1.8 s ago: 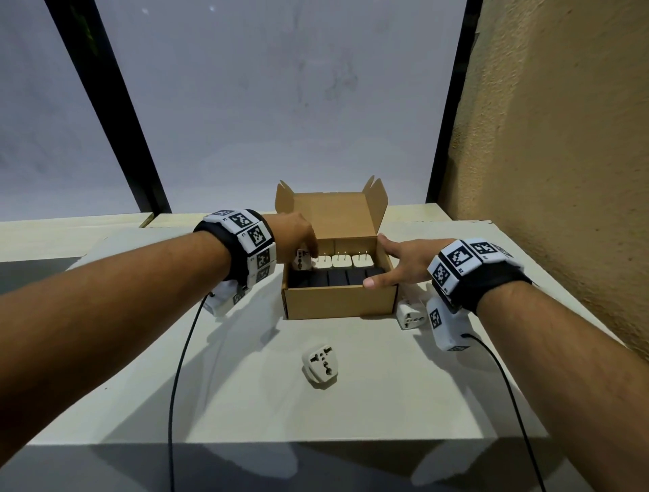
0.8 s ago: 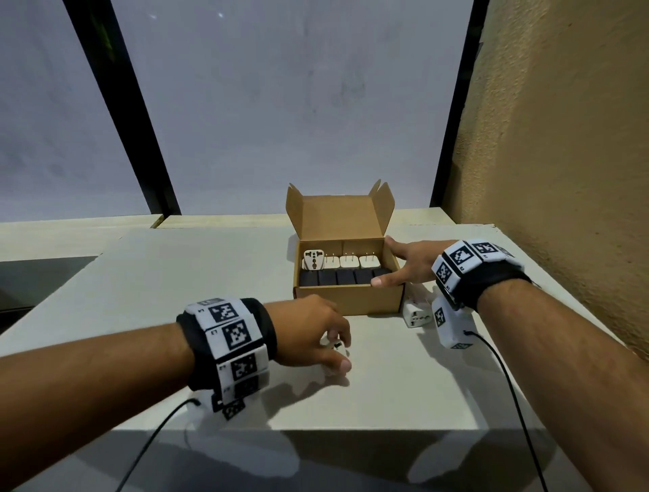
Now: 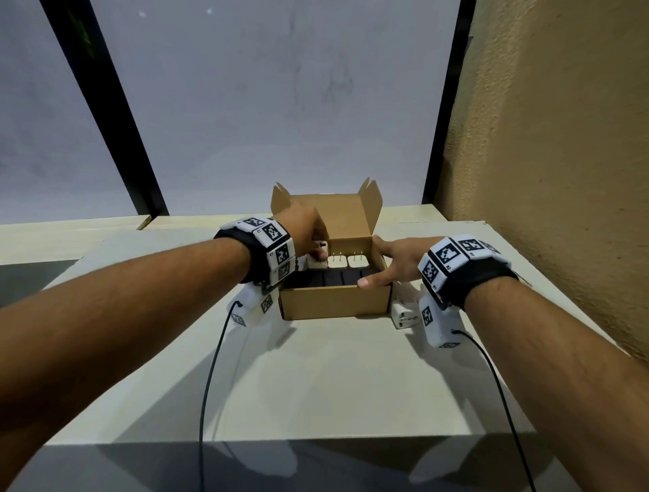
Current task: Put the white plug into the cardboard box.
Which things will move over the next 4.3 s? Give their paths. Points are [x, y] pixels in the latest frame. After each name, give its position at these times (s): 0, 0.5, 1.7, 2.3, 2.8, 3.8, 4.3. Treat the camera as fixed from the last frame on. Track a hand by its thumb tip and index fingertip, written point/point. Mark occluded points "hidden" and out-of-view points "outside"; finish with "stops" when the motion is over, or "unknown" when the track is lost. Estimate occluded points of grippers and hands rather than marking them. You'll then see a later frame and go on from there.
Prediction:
white plug adapter: [405, 314] [405, 314] hidden [355, 338] [344, 263] [344, 257] [344, 256]
left hand: [319, 245]/[325, 236] [318, 244]/[324, 244] [401, 350]/[423, 310] [365, 356]/[376, 336] [352, 289]/[353, 254] [344, 259]/[340, 250] [350, 263]/[335, 252]

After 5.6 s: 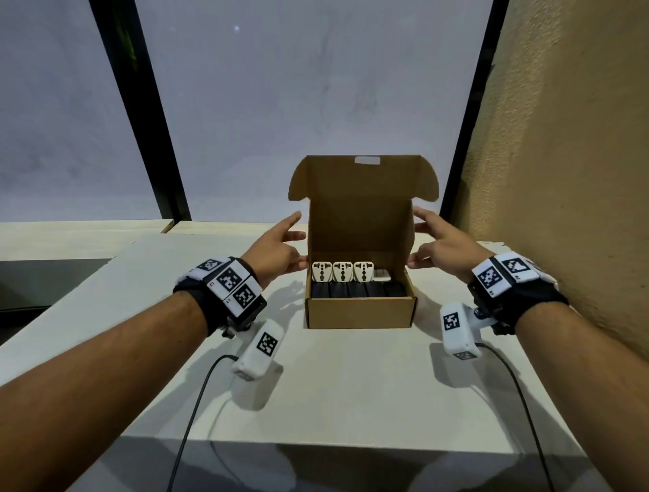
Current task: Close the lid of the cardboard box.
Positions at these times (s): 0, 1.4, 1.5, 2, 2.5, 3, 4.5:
cardboard box with hinged lid: [360, 254] [359, 294] stops
left hand: [296, 259]/[300, 214] [276, 294]/[319, 292] [280, 296]/[318, 292] [281, 302]/[319, 301] [316, 309]/[311, 314] [318, 320]/[301, 299] [317, 336]/[314, 288]
right hand: [418, 256]/[408, 209] [411, 274]/[412, 297] [409, 276]/[415, 300] [408, 285]/[423, 310] [407, 307]/[403, 288] [405, 310]/[405, 293] [406, 339]/[391, 267]

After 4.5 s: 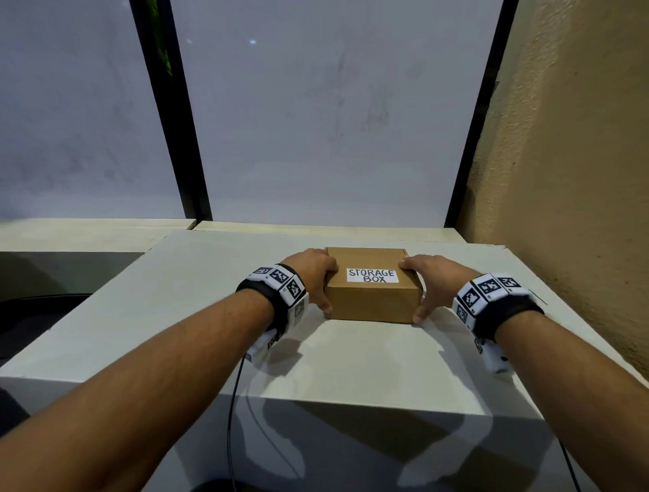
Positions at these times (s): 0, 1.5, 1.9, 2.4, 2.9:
left hand: [334, 318]/[331, 277] [336, 313]/[329, 282] [334, 314]/[331, 278] [343, 303]/[340, 268] [341, 282]/[334, 269]
right hand: [413, 323]/[400, 261] [397, 309]/[398, 273] [401, 307]/[401, 273] [393, 314]/[372, 260] [398, 300]/[386, 259]

